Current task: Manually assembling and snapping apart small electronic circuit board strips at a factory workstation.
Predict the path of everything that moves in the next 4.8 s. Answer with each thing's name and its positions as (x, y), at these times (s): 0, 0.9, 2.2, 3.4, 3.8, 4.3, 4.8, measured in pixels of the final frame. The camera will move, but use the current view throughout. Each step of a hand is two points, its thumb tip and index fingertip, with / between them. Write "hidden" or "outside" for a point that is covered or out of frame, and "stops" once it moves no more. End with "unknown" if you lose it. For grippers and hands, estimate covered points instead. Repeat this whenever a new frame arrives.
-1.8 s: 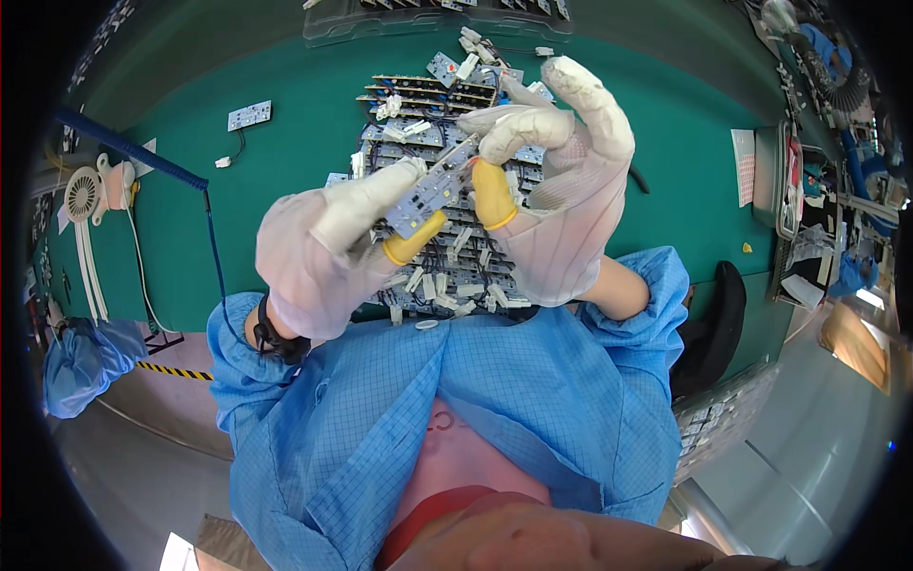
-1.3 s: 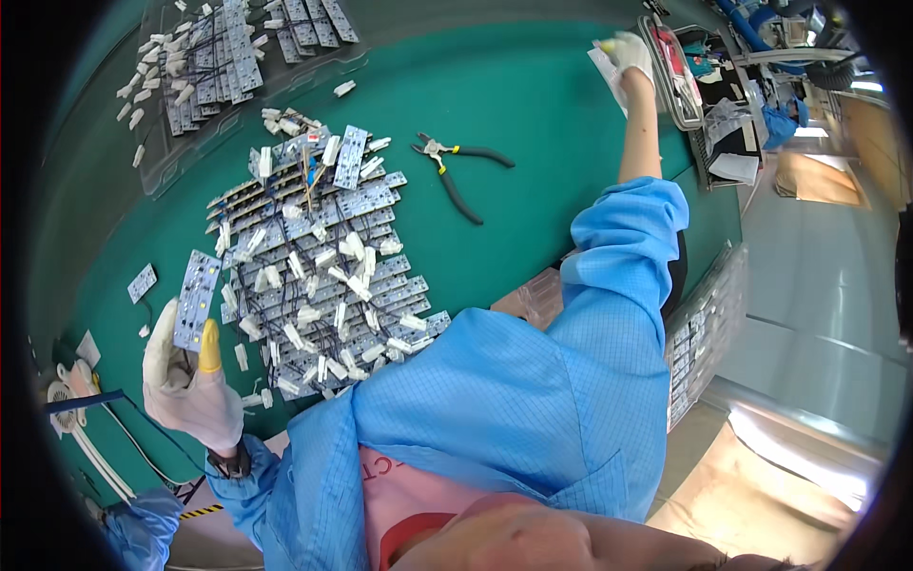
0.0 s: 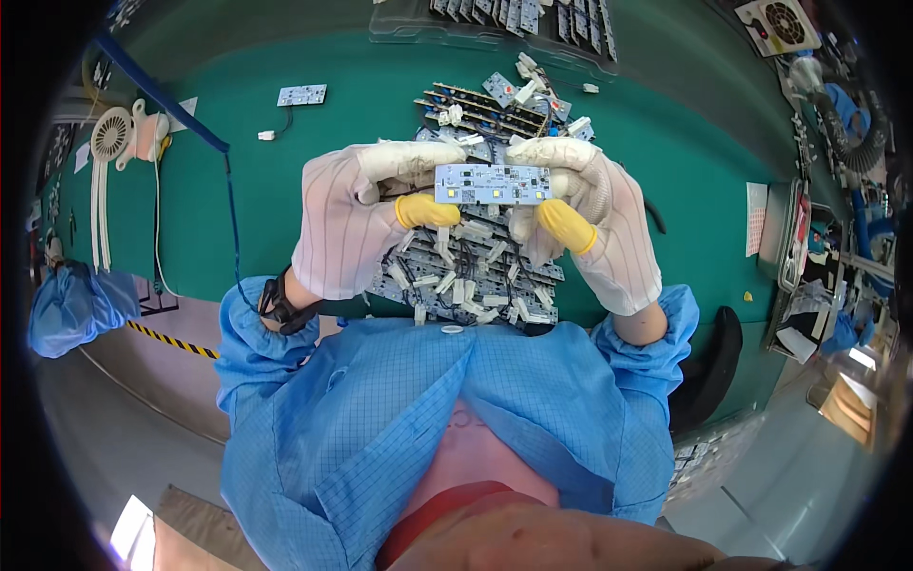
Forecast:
white LED circuit board with wire: (492, 184) (475, 187) (475, 183) (299, 82) stops
white LED circuit board with wire: (578, 131) (578, 131) (578, 131) (578, 131) (617, 145) (631, 196) (479, 191)
left hand: (450, 221)/(449, 149) (441, 210)/(438, 147) (439, 205)/(437, 136) (256, 100)/(276, 75) (256, 81)/(253, 42) (411, 151)/(399, 62) (473, 225)/(471, 126)
right hand: (528, 214)/(516, 158) (520, 230)/(517, 156) (521, 213)/(520, 151) (610, 124)/(594, 89) (639, 123)/(671, 69) (622, 137)/(660, 44) (518, 223)/(499, 142)

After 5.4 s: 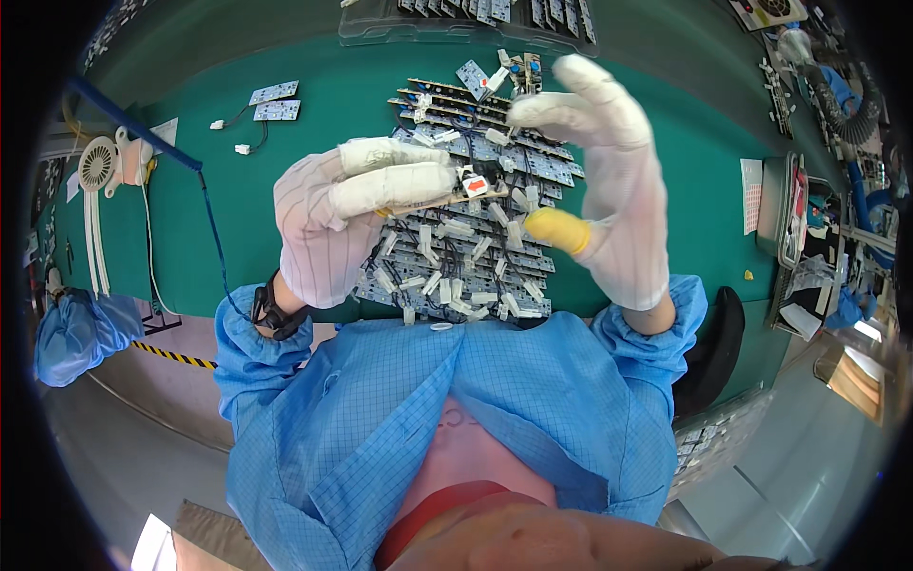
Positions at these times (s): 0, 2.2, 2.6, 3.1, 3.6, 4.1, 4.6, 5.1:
white LED circuit board with wire: (442, 200) (294, 140) (386, 156) (465, 184) (457, 184) (460, 179) (435, 175) (433, 189)
left hand: (412, 197)/(442, 166) (299, 154)/(299, 120) (374, 177)/(387, 135) (434, 213)/(421, 151) (420, 219)/(413, 146) (426, 219)/(421, 133) (429, 207)/(419, 136) (428, 224)/(413, 156)
right hand: (511, 237)/(561, 71) (747, 170)/(761, 170) (729, 111)/(743, 90) (514, 179)/(498, 149) (512, 224)/(504, 142) (509, 218)/(511, 130) (620, 213)/(656, 169) (611, 204)/(644, 153)

